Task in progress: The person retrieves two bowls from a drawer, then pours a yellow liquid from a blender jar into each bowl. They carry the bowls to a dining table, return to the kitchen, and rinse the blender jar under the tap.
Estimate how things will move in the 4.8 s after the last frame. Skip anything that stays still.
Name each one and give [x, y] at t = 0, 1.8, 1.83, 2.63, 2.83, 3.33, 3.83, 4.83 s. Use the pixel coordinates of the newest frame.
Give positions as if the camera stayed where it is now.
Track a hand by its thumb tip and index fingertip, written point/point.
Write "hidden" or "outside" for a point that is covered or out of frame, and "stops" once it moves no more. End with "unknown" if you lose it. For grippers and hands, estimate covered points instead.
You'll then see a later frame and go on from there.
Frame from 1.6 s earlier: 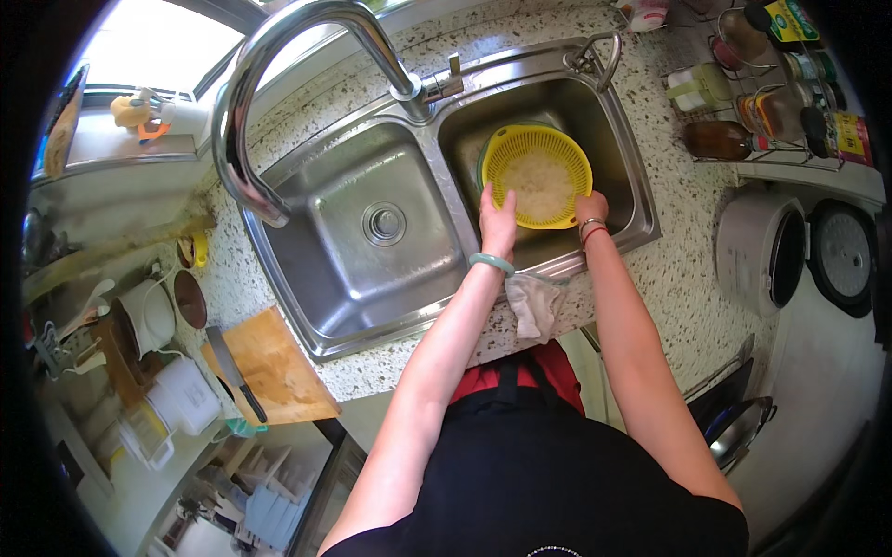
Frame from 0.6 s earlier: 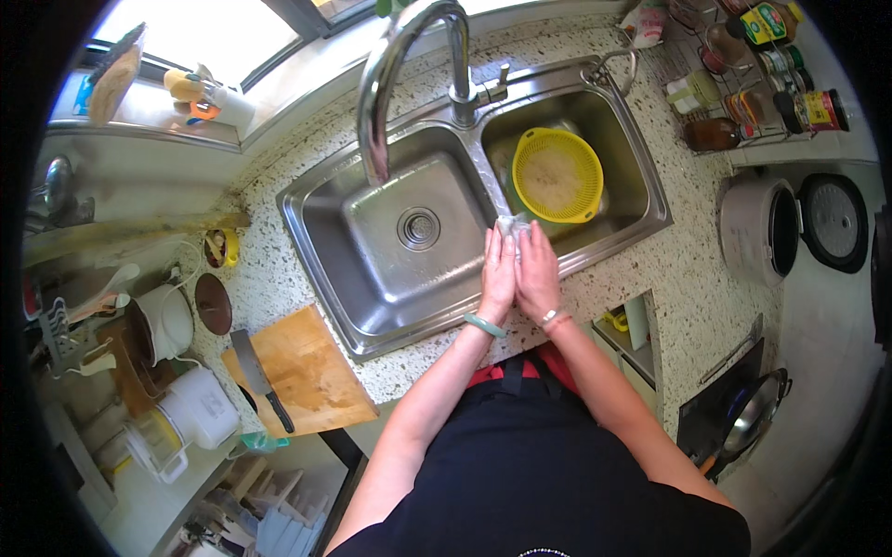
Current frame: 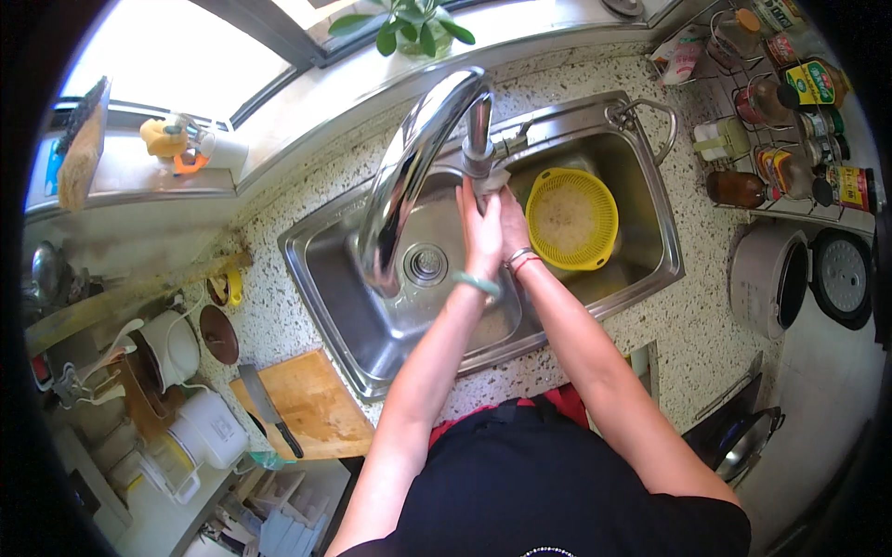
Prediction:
white dishcloth: [489, 184] [341, 212] [334, 220] [367, 375] [426, 352] [441, 311] [308, 405] [314, 341]
left hand: [495, 194]/[471, 176] [338, 244]/[336, 232] [328, 250]/[328, 237] [382, 330]/[370, 309] [386, 328]/[380, 308] [438, 338]/[431, 304] [316, 425]/[308, 407] [346, 422]/[320, 410]
right hand: [482, 196]/[491, 186] [339, 239]/[334, 228] [330, 245]/[325, 236] [386, 393]/[381, 376] [424, 377]/[420, 366] [448, 329]/[446, 318] [327, 421]/[314, 412] [326, 360]/[307, 352]

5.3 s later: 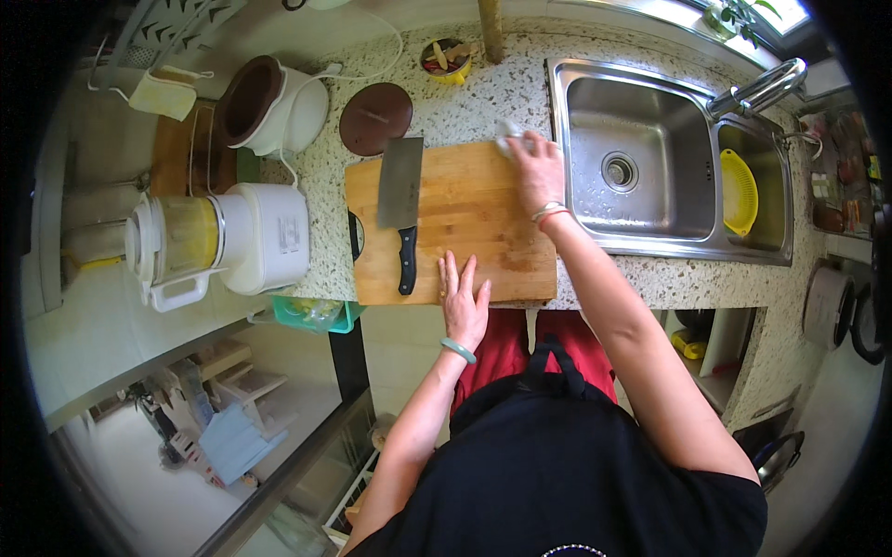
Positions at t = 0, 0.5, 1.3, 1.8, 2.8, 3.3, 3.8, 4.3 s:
white dishcloth: [511, 139] [584, 230] [732, 254] [740, 262] stops
pull-out dish rack drawer: hidden [666, 446] [666, 446] [666, 446] [666, 446] [666, 446] [660, 454] [656, 462]
left hand: [487, 283]/[471, 255] [604, 249]/[595, 223] [717, 281]/[717, 253] [704, 236]/[717, 242] [688, 478]/[685, 483] [682, 465]/[682, 466] [685, 449]/[684, 452] [677, 457]/[676, 459]
right hand: [529, 166]/[512, 144] [592, 238]/[596, 232] [718, 269]/[726, 254] [750, 315]/[738, 277] [636, 538]/[654, 524] [644, 512]/[658, 498] [652, 500]/[666, 491] [638, 504]/[652, 493]

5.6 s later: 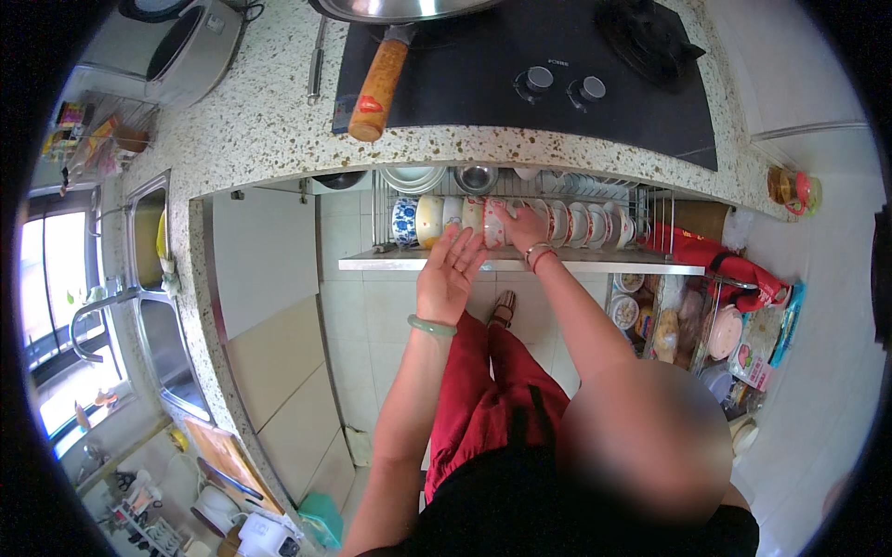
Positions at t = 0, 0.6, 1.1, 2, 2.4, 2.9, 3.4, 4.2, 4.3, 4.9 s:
red-rimmed bowl: [495, 223] [499, 227] [497, 219] [513, 223] [456, 215] [443, 222] [440, 223] [437, 262] [440, 257] [430, 248]
white bowl: [538, 221] hidden hidden hidden hidden [507, 226] [515, 222] [535, 238] [537, 235] [541, 203]
left hand: [444, 238]/[458, 225] [456, 204]/[464, 210] [465, 208]/[471, 212] [476, 216]/[469, 216] [443, 230]/[449, 215] [426, 237]/[427, 216] [419, 242]/[425, 215] [416, 283]/[429, 241] [417, 282]/[429, 238] [404, 263]/[415, 213]
right hand: [497, 206]/[514, 216] [484, 208]/[513, 212] [482, 220]/[517, 203] [523, 221]/[538, 224] [499, 207]/[490, 213] [483, 215]/[501, 218] [488, 214]/[502, 207] [549, 273]/[542, 239] [550, 272]/[542, 239] [556, 240]/[548, 207]

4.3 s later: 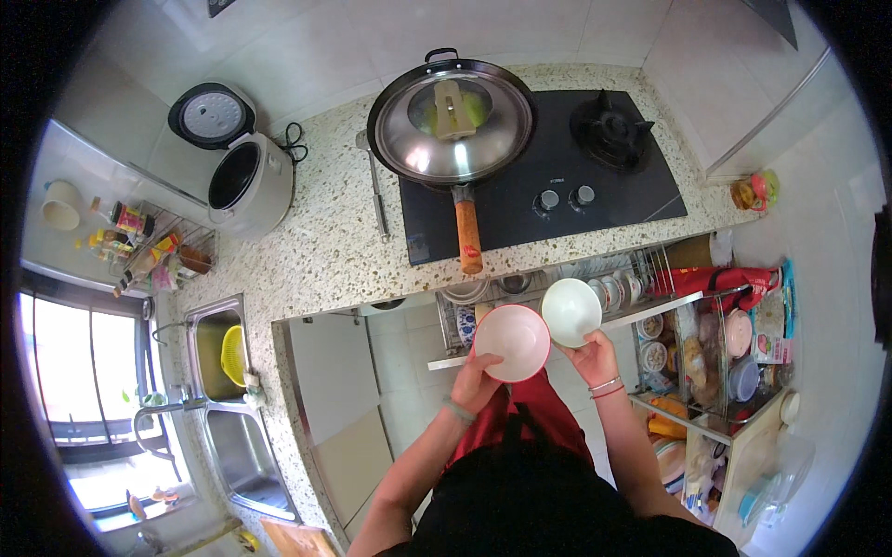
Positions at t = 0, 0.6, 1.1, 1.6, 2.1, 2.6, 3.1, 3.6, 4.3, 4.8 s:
red-rimmed bowl: [511, 343] [506, 335] [518, 333] [499, 344] [464, 393] [380, 534] outside outside outside outside
white bowl: [571, 312] [570, 288] [579, 278] [573, 301] [536, 318] [386, 434] [327, 526] [304, 531] [291, 522] [277, 545]
left hand: [500, 362]/[500, 331] [493, 349]/[490, 315] [507, 343]/[505, 310] [469, 343]/[485, 328] [437, 402]/[444, 378] [378, 539]/[377, 513] outside outside outside outside
right hand: [587, 335]/[576, 314] [588, 310]/[576, 290] [595, 303]/[584, 283] [591, 324]/[580, 303] [562, 336]/[547, 318] [411, 436]/[397, 427] [334, 527]/[332, 523] [307, 530]/[306, 526] [296, 524]/[295, 519] outside

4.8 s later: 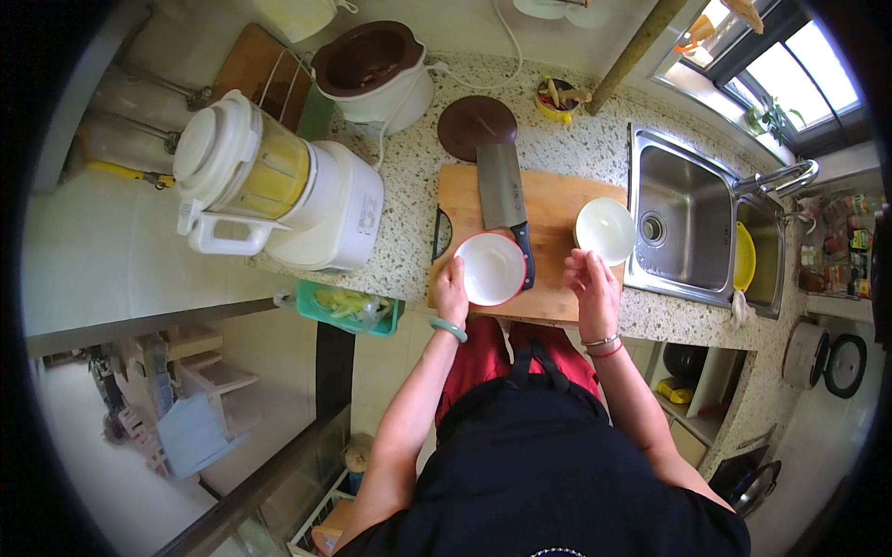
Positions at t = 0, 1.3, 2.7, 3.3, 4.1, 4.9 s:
white power plug with cord: hidden outside [506, 1] outside [453, 93] hidden
left hand: [458, 257]/[462, 258] outside [478, 5]/[491, 4] [480, 11]/[493, 8] [467, 132]/[459, 119] [282, 214]/[270, 197]
right hand: [594, 253]/[577, 251] outside outside outside [453, 102]/[452, 78] [240, 176]/[208, 144]

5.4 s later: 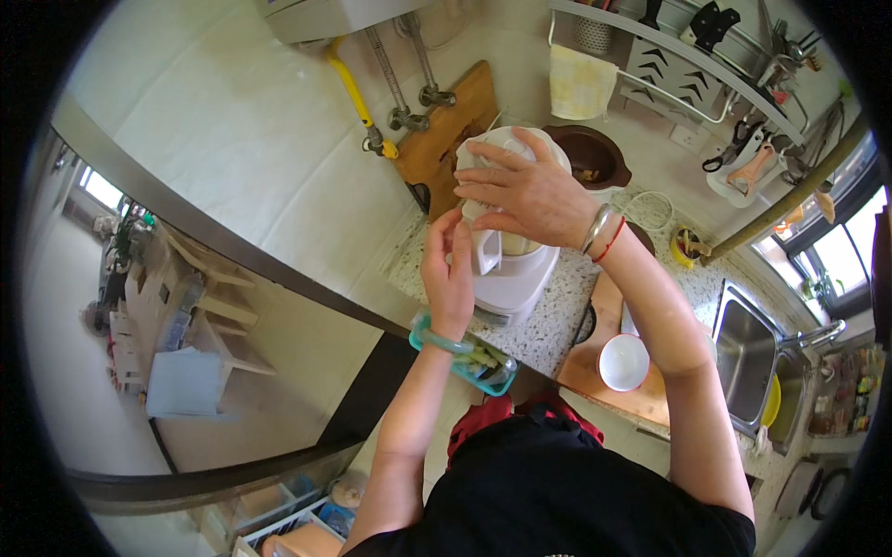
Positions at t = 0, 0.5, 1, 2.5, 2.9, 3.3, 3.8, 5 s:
white blender lid: [510, 162] [511, 161] [490, 159] [493, 157] [519, 148] [505, 109] [668, 204] [641, 247]
left hand: [460, 227]/[460, 215] [457, 230]/[466, 234] [452, 211]/[448, 196] [438, 139]/[427, 126] [427, 141]/[427, 133] [491, 115]/[484, 84] [662, 306]/[665, 286] [638, 279]/[633, 275]
right hand: [479, 225]/[469, 191] [472, 227]/[465, 192] [469, 191]/[468, 154] [456, 165]/[460, 135] [453, 162]/[465, 157] [528, 81]/[536, 86] [709, 246]/[702, 234] [652, 280]/[650, 273]

